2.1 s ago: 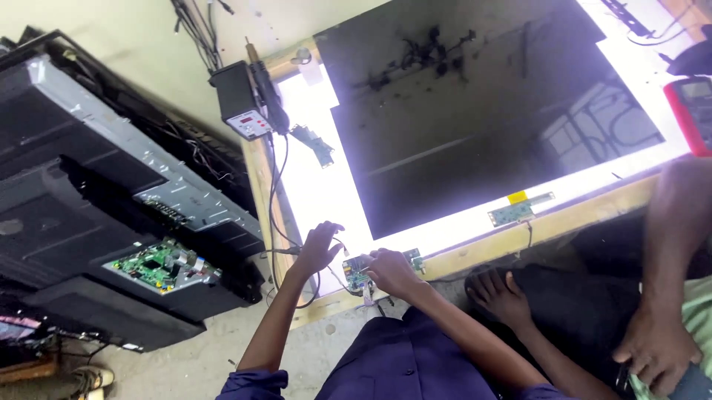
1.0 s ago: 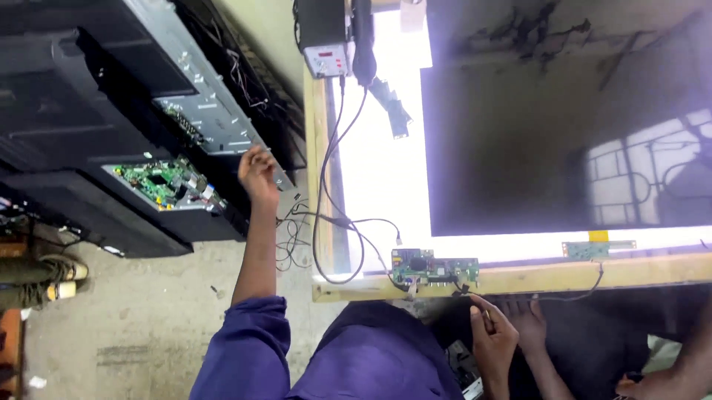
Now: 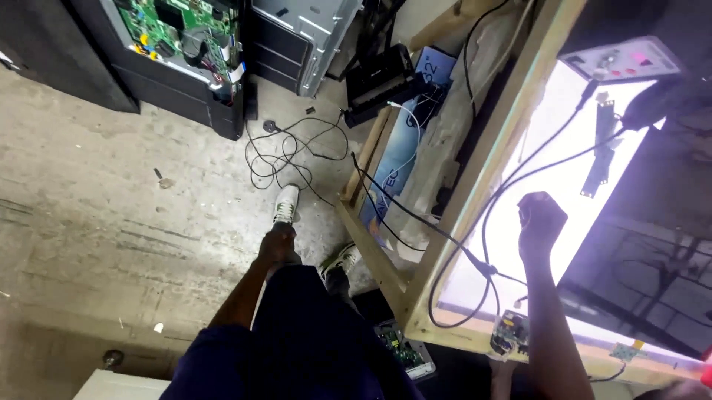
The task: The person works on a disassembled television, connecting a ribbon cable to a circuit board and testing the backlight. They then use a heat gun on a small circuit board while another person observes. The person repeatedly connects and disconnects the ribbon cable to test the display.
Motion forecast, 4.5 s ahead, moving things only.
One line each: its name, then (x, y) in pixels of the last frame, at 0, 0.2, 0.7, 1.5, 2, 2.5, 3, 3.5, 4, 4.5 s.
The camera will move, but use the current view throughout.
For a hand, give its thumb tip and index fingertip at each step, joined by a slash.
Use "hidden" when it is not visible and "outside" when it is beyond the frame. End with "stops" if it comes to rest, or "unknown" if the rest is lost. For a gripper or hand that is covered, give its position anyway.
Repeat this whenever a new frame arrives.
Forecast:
left hand: (290, 232)/(294, 229) (304, 202)/(309, 206) (384, 211)/(389, 213) (466, 176)/(476, 165) (466, 181)/(471, 182) (450, 169)/(458, 163) (457, 180)/(450, 181) (456, 175)/(455, 170) (461, 175)/(448, 149) (455, 182)/(448, 151)
right hand: (532, 208)/(523, 213) (540, 203)/(532, 221) (538, 208)/(531, 229) (534, 211)/(529, 229) (530, 206)/(518, 231) stops

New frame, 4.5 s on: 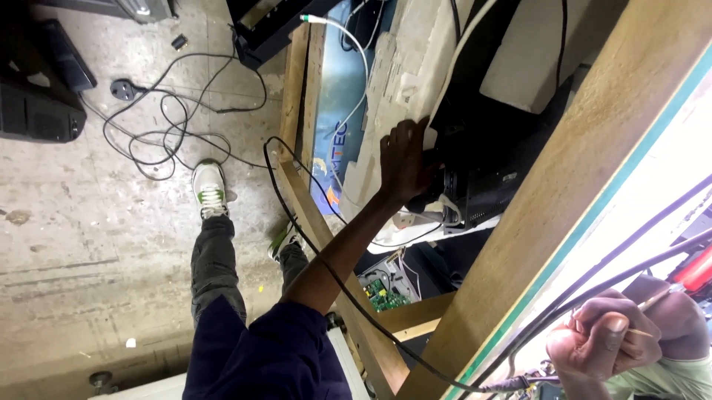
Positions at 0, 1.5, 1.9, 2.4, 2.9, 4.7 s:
right hand: (619, 318)/(591, 333) outside outside outside outside outside

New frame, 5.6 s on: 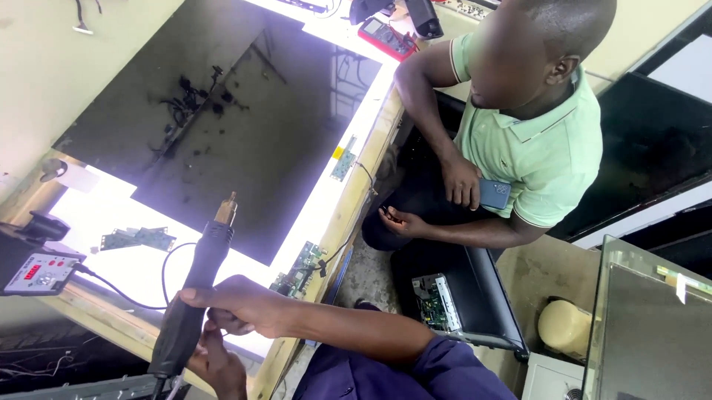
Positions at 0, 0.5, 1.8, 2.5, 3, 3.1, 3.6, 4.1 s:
black heat gun: (195, 294) (238, 228) (307, 132) (296, 133) (302, 137) (304, 133) (309, 125) (309, 121)
left hand: (209, 323)/(181, 318) (241, 237)/(220, 232) (321, 138)/(305, 134) (311, 138)/(294, 138) (316, 141)/(299, 139) (319, 142)/(307, 139) (324, 130)/(314, 125) (324, 128)/(314, 123)
right hand: (189, 298)/(227, 316) (287, 236)/(280, 249) (364, 140)/(362, 139) (366, 139)/(363, 140) (365, 141)/(362, 138) (364, 139)/(361, 136) (355, 135)/(356, 138) (354, 135)/(355, 139)

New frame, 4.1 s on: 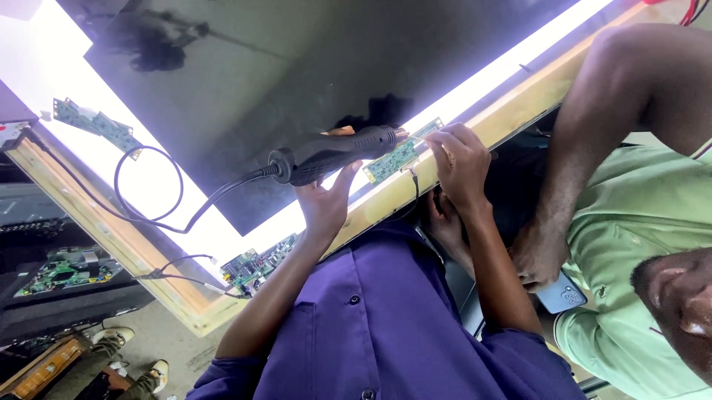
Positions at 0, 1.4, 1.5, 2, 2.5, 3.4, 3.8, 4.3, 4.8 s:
black heat gun: (336, 152) (343, 154) (343, 154) (346, 176) (339, 170) (345, 160) (350, 155) stops
thin wooden pick: (418, 138) (418, 139) (418, 138) (427, 138) (437, 137) (420, 137) stops
left hand: (363, 158)/(350, 144) (368, 156)/(360, 142) (369, 155)/(358, 141) (378, 185)/(361, 167) (371, 175)/(355, 159) (370, 164)/(356, 149) (374, 158)/(361, 143) stops
right hand: (427, 137)/(426, 138) (430, 141)/(427, 140) (432, 140)/(428, 139) (457, 123)/(452, 121) (455, 123)/(448, 127) (432, 136)/(431, 140) stops

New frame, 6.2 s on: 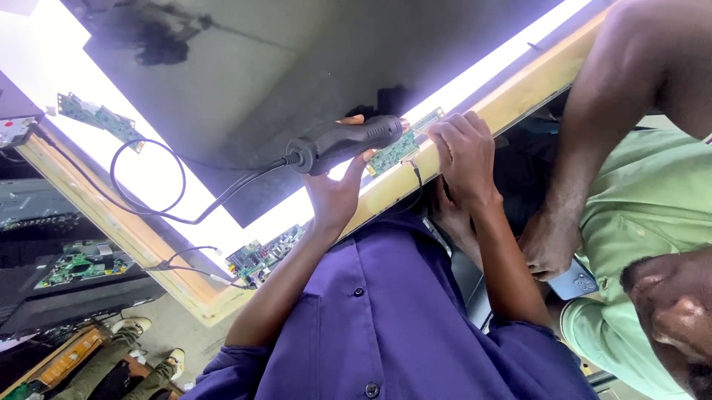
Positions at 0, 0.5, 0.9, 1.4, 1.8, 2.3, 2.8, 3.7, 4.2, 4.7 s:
black heat gun: (346, 143) (312, 75) (358, 48) (362, 50) (363, 58) (366, 55) stops
left hand: (370, 146)/(358, 134) (332, 105)/(342, 72) (378, 79)/(373, 58) (387, 91)/(380, 56) (389, 98)/(377, 61) (389, 95)/(385, 68) (390, 99)/(382, 69) (389, 105)/(372, 69) (389, 105)/(366, 61) (387, 98)/(379, 77)

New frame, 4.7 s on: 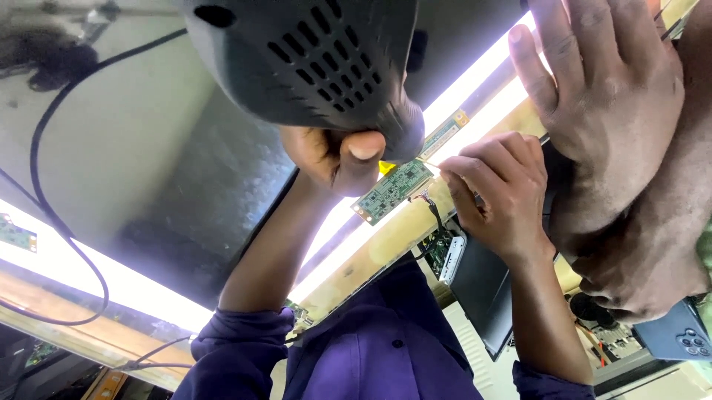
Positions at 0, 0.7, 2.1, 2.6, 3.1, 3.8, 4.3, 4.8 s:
black heat gun: (323, 58) outside outside outside stops
thin wooden pick: (431, 164) (421, 193) hidden hidden hidden hidden hidden hidden
black power cable with white connector: hidden hidden (159, 385) (159, 385) (138, 390) (165, 330) (170, 333) (175, 328)
right hand: (445, 162)/(443, 171) (491, 249)/(488, 221) (403, 397)/(389, 372) outside (324, 396)/(314, 391) (228, 361)/(233, 352) (236, 349)/(239, 341) (236, 343)/(242, 338)

